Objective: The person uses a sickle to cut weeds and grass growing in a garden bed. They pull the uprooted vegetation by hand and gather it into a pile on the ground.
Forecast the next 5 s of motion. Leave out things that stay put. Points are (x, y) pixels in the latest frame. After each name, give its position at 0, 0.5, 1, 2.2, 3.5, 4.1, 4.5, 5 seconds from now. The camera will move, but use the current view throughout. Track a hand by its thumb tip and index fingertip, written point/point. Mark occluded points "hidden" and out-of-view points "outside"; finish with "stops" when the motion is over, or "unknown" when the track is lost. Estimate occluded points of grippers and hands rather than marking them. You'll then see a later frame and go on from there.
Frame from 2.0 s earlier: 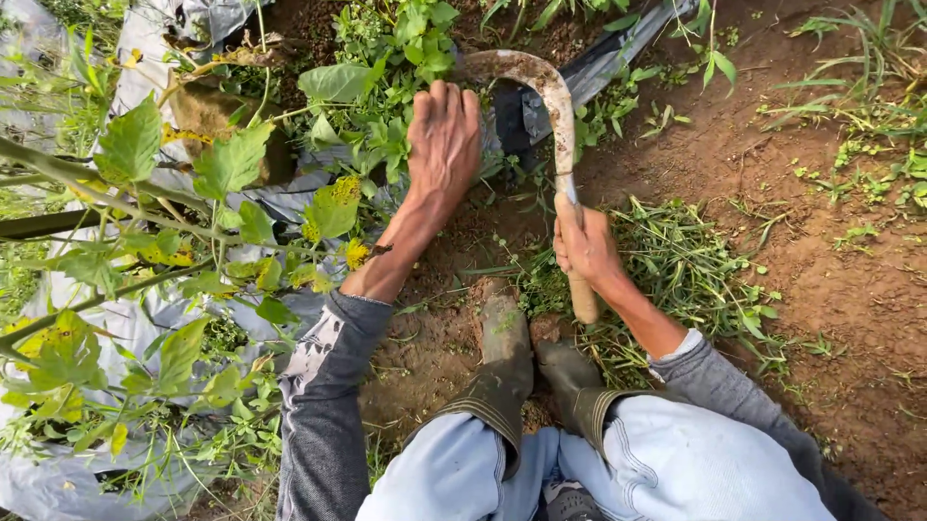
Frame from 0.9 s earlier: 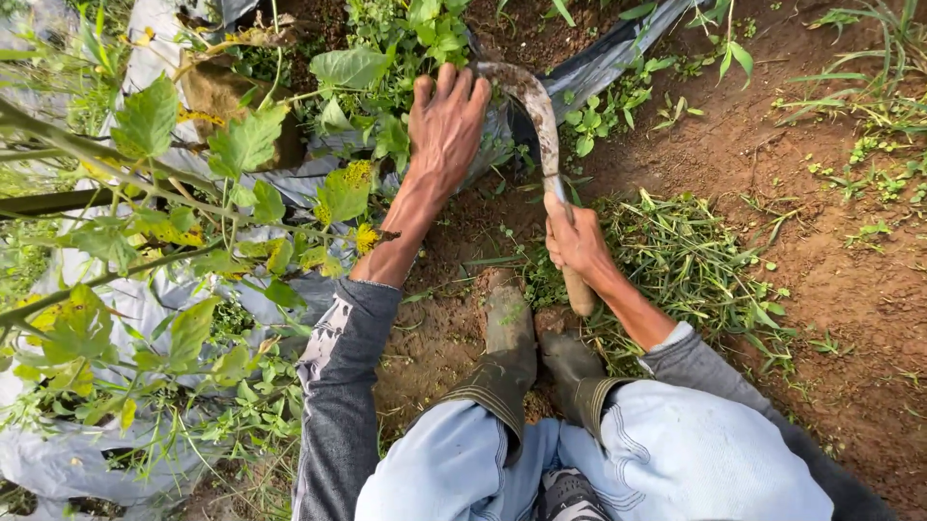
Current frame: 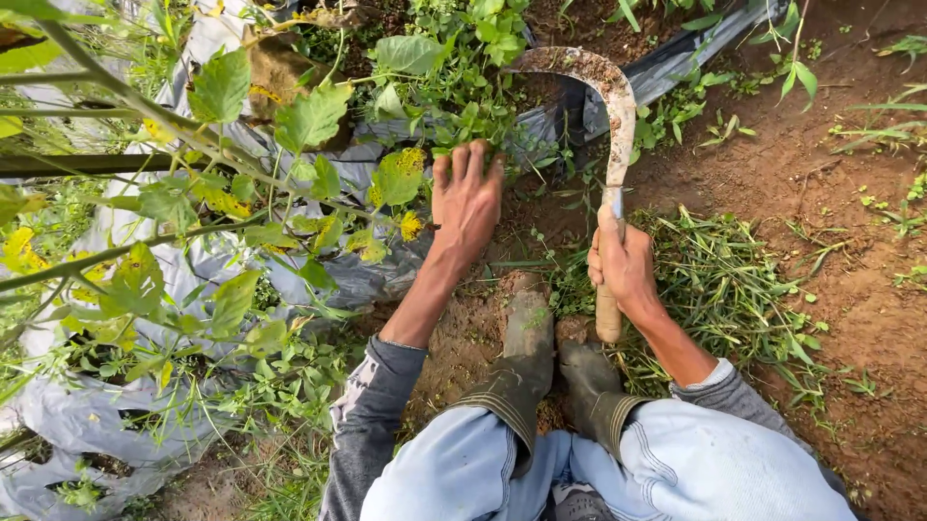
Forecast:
sickle with wooden handle: (616, 177) (614, 171) (605, 184) (566, 191) (588, 186) (534, 168) (546, 179) (547, 172)
bunch of leafy green weeds: (466, 123) (462, 98) (465, 100) (456, 95) (450, 131) (443, 130) (450, 121) (452, 115)
left hand: (484, 176)/(496, 165) (488, 132)/(498, 112) (481, 139)/(495, 124) (469, 141)/(474, 124) (457, 173)/(465, 146) (459, 180)/(461, 141) (452, 181)/(464, 144) (461, 180)/(479, 140)
right hand: (606, 211)/(594, 248) (599, 208)/(595, 236) (595, 221)/(586, 257) (568, 220)/(561, 252) (575, 225)/(566, 256) (528, 202)/(533, 234) (544, 216)/(546, 247) (548, 211)/(546, 240)

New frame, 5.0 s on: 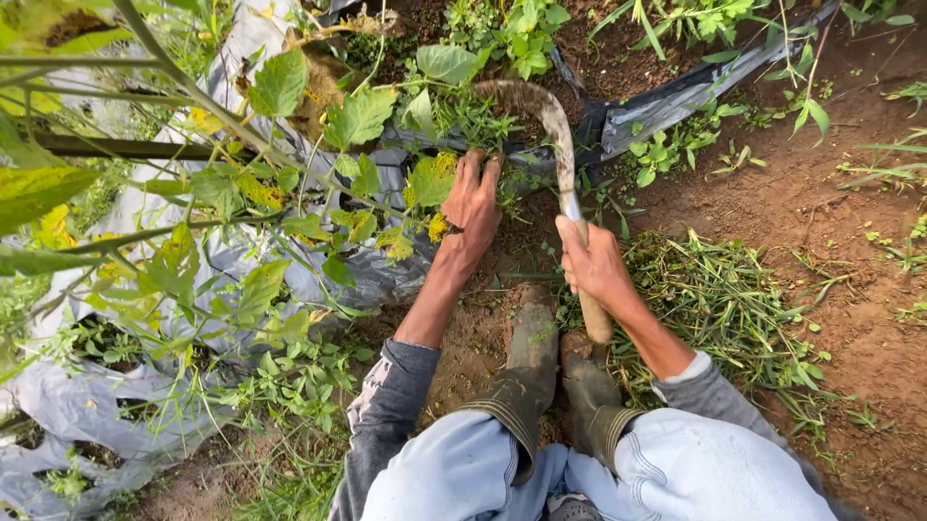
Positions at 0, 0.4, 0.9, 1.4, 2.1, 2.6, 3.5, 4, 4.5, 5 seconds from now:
sickle with wooden handle: (566, 185) (577, 193) (581, 207) (594, 189) (633, 149) (624, 138) (617, 137) (629, 178) (656, 149) (611, 133)
bunch of leafy green weeds: (475, 126) (484, 136) (493, 143) (513, 127) (533, 100) (508, 71) (515, 76) (519, 98) (490, 109) (498, 106)
left hand: (479, 190)/(500, 152) (481, 188)/(498, 162) (494, 180)/(504, 160) (517, 145)/(552, 103) (539, 132)/(561, 105) (507, 106)/(524, 63) (512, 102)/(528, 76) (506, 108)/(526, 87) (453, 131)/(469, 111) (468, 124)/(474, 96)
right hand: (566, 223)/(562, 251) (576, 227)/(572, 257) (581, 240)/(583, 272) (581, 231)/(592, 256) (616, 187)/(610, 222) (611, 172)/(613, 208) (613, 167)/(611, 207) (630, 209)/(620, 246) (643, 191)/(625, 225) (600, 174)/(595, 209)

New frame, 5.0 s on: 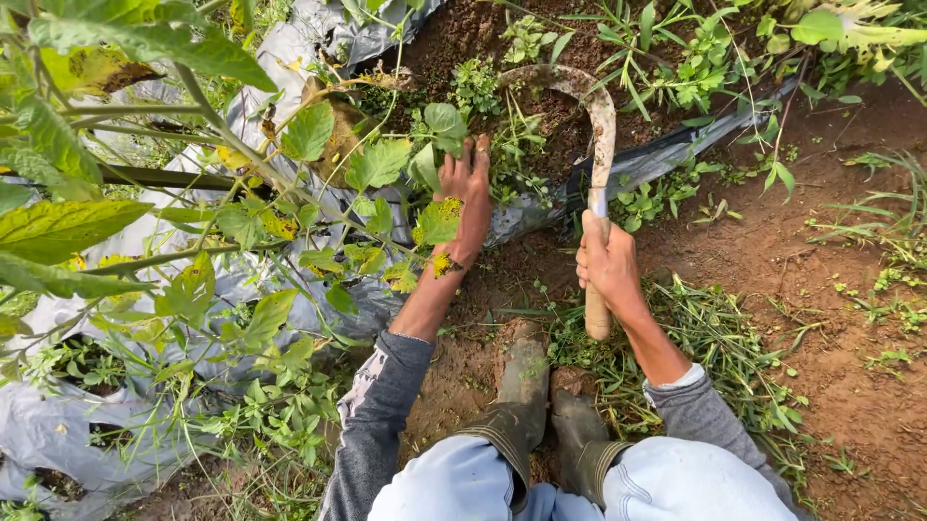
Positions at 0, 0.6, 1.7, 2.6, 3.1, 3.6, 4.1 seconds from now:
sickle with wooden handle: (600, 179) (574, 176) (575, 196) (599, 138) (588, 183) (745, 229) (712, 186)
bunch of leafy green weeds: (495, 149) (495, 156) (504, 154) (512, 127) (525, 88) (630, 129) (654, 92)
left hand: (467, 163)/(473, 138) (472, 206)/(468, 179) (497, 197)/(495, 167) (485, 146)/(517, 103) (511, 114)/(552, 71) (621, 156)/(663, 130) (671, 107)/(703, 81)
right hand: (589, 216)/(583, 248) (567, 210)/(565, 244) (576, 223)/(580, 257) (585, 170)/(573, 200) (580, 217)/(579, 247) (714, 257)/(679, 277) (690, 210)/(663, 241)

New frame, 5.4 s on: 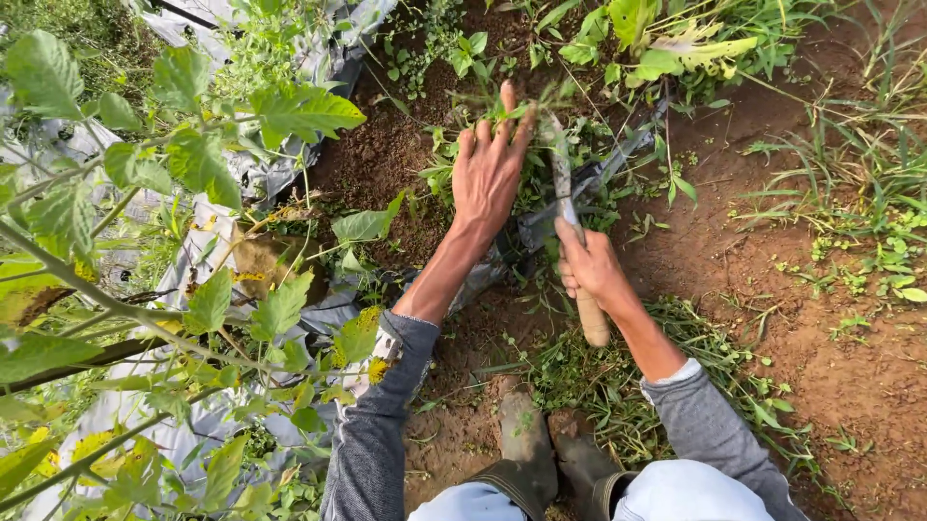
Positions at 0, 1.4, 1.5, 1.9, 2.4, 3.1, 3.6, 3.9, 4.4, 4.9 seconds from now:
sickle with wooden handle: (563, 197) (546, 131) (529, 149) (527, 156) (521, 126) (551, 144) (559, 198) (543, 133) (552, 123) (570, 213)
bunch of leafy green weeds: (485, 152) (426, 171) (424, 169) (420, 171) (425, 176) (428, 170) (447, 167) (444, 171) (441, 173) (455, 175)
left hand: (489, 152)/(530, 105) (433, 213)/(435, 158) (432, 211)/(435, 156) (433, 212)/(437, 163) (436, 215)/(437, 165) (434, 209)/(438, 169) (436, 207)/(449, 158) (438, 212)/(451, 163) (442, 212)/(452, 164) (431, 211)/(441, 132)
right hand: (558, 225)/(563, 257) (537, 172)/(526, 195) (526, 187)/(521, 214) (526, 195)/(525, 223) (522, 164)/(516, 192) (553, 180)/(544, 207) (556, 235)/(564, 257) (535, 169)/(536, 196) (547, 164)/(540, 190) (578, 250)/(583, 273)

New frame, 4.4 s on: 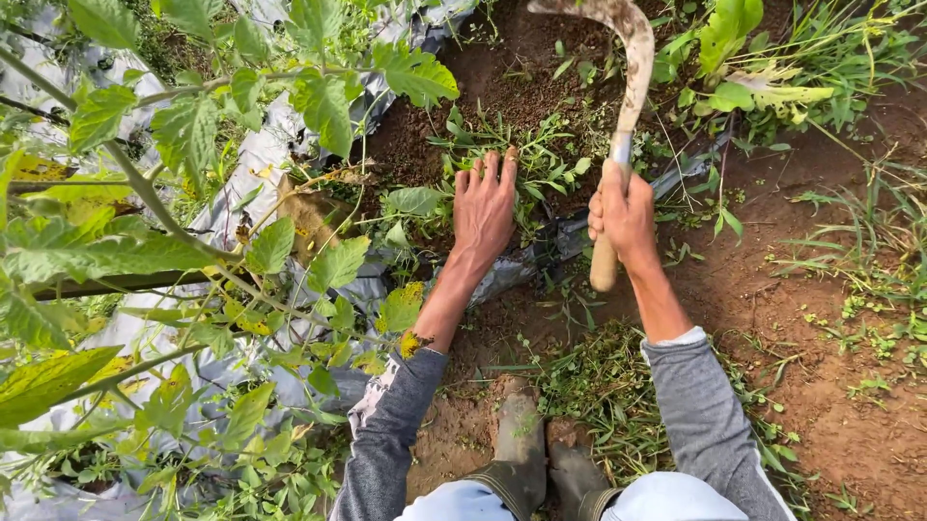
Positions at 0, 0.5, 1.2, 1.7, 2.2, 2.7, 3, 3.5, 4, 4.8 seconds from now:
sickle with wooden handle: (624, 127) (621, 220) (694, 253) (646, 218) (675, 320) (787, 358) (756, 354) (746, 364) (813, 320) (730, 348)
bunch of leafy green weeds: (504, 159) (521, 162) (576, 197) (569, 208) (587, 257) (631, 354) (641, 362) stops
left hand: (490, 200)/(509, 154) (481, 196)/(508, 118) (533, 215)/(575, 172) (538, 209)/(583, 156) (584, 256)/(619, 225) (597, 394)/(640, 326) (658, 353)/(661, 296) (635, 379)/(637, 339) (635, 371)/(635, 340) (641, 367)/(634, 340)
right hand: (611, 167)/(597, 193) (623, 258)/(624, 281) (674, 286)/(648, 304) (630, 248)/(613, 271) (679, 351)/(672, 380) (772, 392)/(752, 411) (741, 384)/(731, 409) (740, 388)/(729, 422) (788, 341)/(760, 356) (729, 373)/(716, 395)

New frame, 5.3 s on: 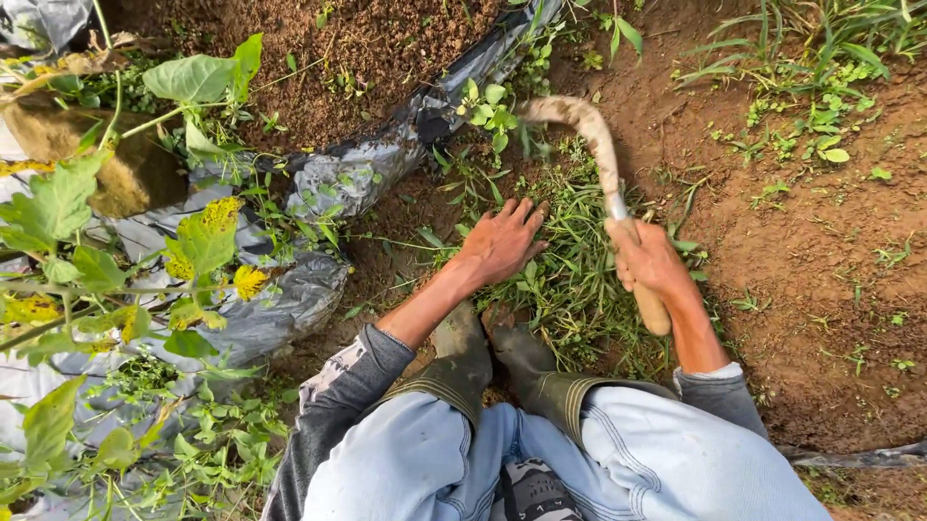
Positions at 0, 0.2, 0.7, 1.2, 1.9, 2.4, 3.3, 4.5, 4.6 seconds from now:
sickle with wooden handle: (611, 191) (650, 166) (626, 181) (605, 201) (604, 190) (599, 186) (601, 199) (648, 163) (643, 163)
left hand: (545, 244)/(541, 215) (546, 243)/(541, 215) (544, 242)/(542, 207) (448, 192)/(459, 168) (480, 193)/(464, 190) (468, 192)/(466, 192) (477, 222)/(483, 218) (522, 149)/(541, 134) (491, 110)/(504, 93)
right hand: (614, 224)/(616, 248) (636, 202)/(627, 227) (621, 214)/(613, 237) (609, 232)/(607, 257) (599, 229)/(598, 249) (594, 226)/(603, 244) (605, 232)/(626, 251) (622, 202)/(614, 221) (619, 204)/(611, 223)

